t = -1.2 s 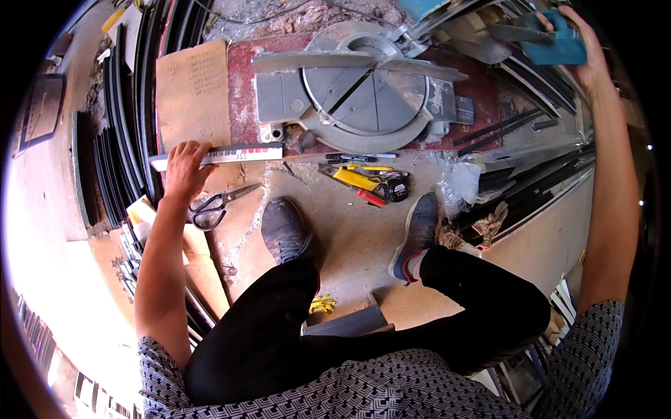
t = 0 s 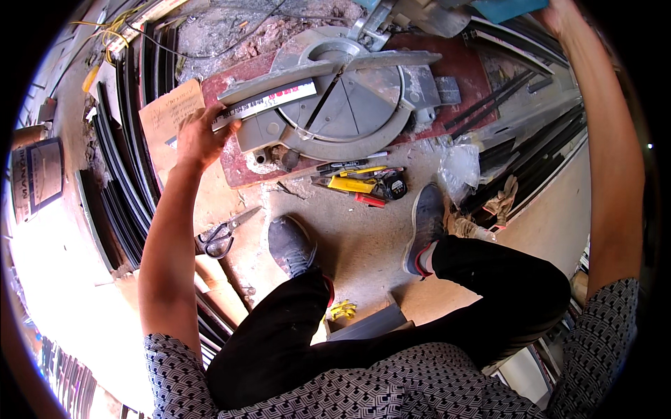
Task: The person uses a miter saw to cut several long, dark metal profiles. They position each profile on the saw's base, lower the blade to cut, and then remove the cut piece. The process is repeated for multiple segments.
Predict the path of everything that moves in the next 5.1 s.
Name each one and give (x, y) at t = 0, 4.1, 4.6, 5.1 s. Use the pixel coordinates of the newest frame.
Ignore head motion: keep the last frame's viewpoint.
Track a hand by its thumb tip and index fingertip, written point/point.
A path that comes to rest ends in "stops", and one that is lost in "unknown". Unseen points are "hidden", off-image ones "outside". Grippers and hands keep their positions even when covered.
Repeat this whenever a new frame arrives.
dark metal profile with white printed film: (252, 106) (276, 98) stops

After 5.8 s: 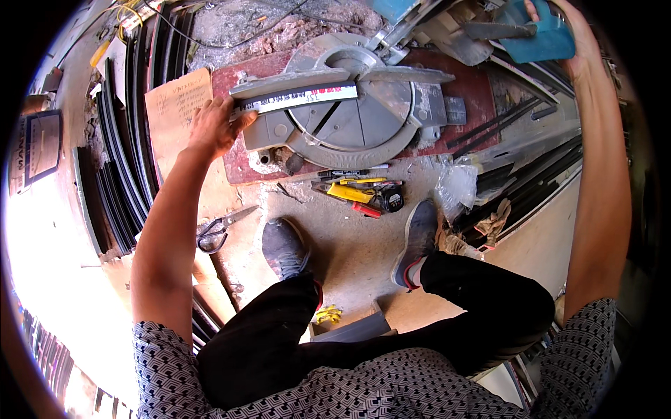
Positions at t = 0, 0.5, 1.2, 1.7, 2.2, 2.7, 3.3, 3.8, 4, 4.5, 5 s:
miter saw head with teal handle: (501, 34) (497, 47) (445, 79) (421, 86) (403, 100) (393, 106) (388, 108) (384, 109) stops
right hand: outside (544, 4)/(533, 1) (505, 68)/(528, 48) (491, 101)/(517, 68) (452, 137)/(510, 95) (431, 147)/(496, 107) (425, 150)/(492, 109) (417, 153)/(481, 110) stops

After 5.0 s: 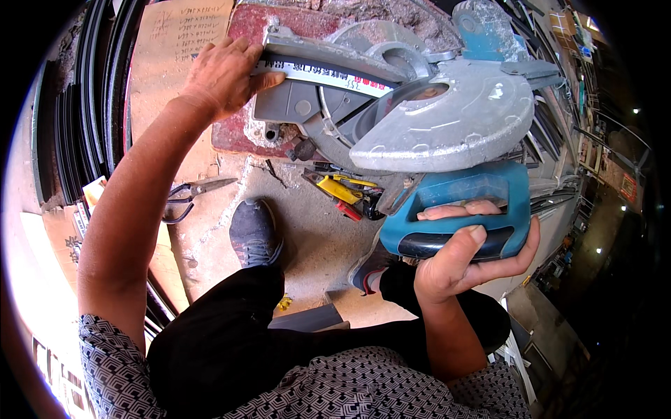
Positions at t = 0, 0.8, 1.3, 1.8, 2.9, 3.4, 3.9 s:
miter saw head with teal handle: (452, 158) (449, 158) (447, 158) (444, 158) (439, 159) (434, 159) (430, 160)
right hand: (472, 222)/(532, 209) (465, 222)/(529, 212) (467, 221)/(528, 211) (460, 223)/(522, 212) (450, 221)/(516, 214) (438, 220)/(504, 217) (432, 219)/(496, 219)

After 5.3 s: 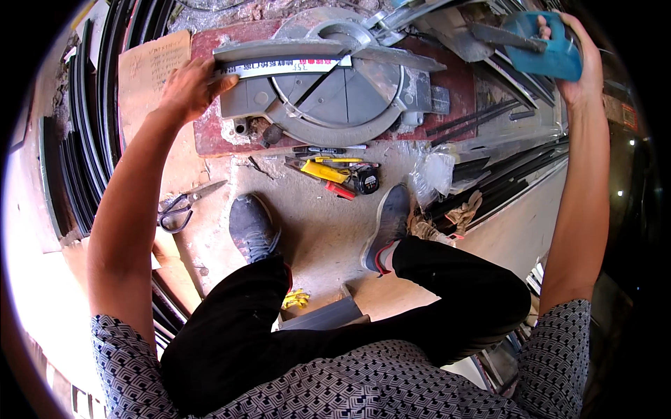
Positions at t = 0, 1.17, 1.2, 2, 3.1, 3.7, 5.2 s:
dark metal profile with white printed film: (281, 66) (231, 109) (230, 109) (220, 142) (289, 116) (277, 130) (306, 166)
miter saw head with teal handle: (503, 40) (506, 26) (505, 25) (509, 29) (530, 48) (512, 40) (574, 69)
small triangular metal offcut: (346, 61) (346, 61) (346, 61) (346, 61) (346, 61) (346, 61) (384, 102)
left hand: (237, 81)/(213, 68) (193, 154)/(178, 138) (193, 155)/(178, 138) (200, 182)/(183, 178) (253, 146)/(228, 135) (247, 167)/(225, 165) (262, 205)/(248, 203)
right hand: (561, 16)/(545, 8) (555, 10)/(540, 5) (555, 10)/(540, 5) (557, 9)/(539, 5) (556, 5)/(552, 8) (558, 34)/(545, 27) (370, 104)/(384, 101)

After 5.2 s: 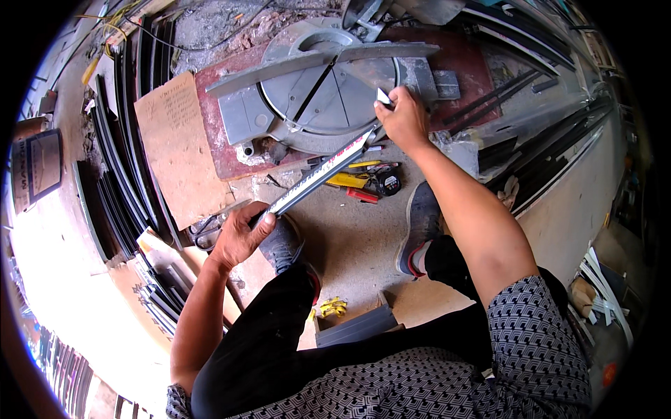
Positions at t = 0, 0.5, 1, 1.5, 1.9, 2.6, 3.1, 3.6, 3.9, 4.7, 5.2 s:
dark metal profile with white printed film: (318, 176) (324, 173) (326, 183) (327, 155) (518, 275) (520, 375) (522, 349) (533, 348) (534, 355) (546, 352) (564, 334)
small triangular metal offcut: (384, 98) (421, 148) (482, 155) hidden hidden hidden hidden hidden hidden hidden hidden
left hand: (277, 217)/(270, 217) (273, 226)/(289, 232) (265, 242)/(277, 239) (212, 338)/(240, 279) outside/(342, 355) (399, 402)/(402, 324) (371, 361)/(384, 322) (391, 362)/(390, 319) (401, 370)/(393, 317) (404, 382)/(396, 307) (393, 373)/(384, 272)
right hand: (377, 104)/(391, 98) (415, 152)/(421, 146) (462, 160)/(469, 154) unknown

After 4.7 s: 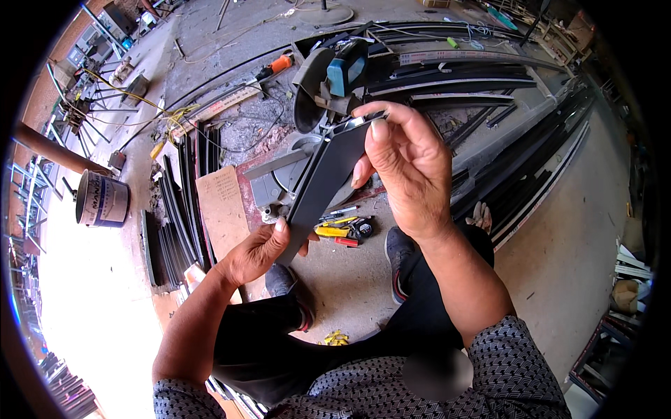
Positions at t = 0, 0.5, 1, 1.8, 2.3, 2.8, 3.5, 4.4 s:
dark metal profile with white printed film: (325, 184) (325, 173) (323, 177) (313, 181) (313, 182) (312, 186) (282, 161) (262, 314)
left hand: (284, 221)/(316, 241) (284, 224)/(304, 218) (292, 231)/(276, 206) (286, 228)/(271, 222) (285, 228)/(271, 223) (293, 239)/(273, 225) (245, 217)/(236, 190) (284, 333)/(276, 337)
right hand: (372, 131)/(357, 113) (375, 135)/(355, 105) (378, 138)/(358, 107) (347, 154)/(344, 140) (345, 151)/(345, 138) (348, 147)/(350, 137) (375, 133)/(375, 116) (401, 117)/(399, 105)

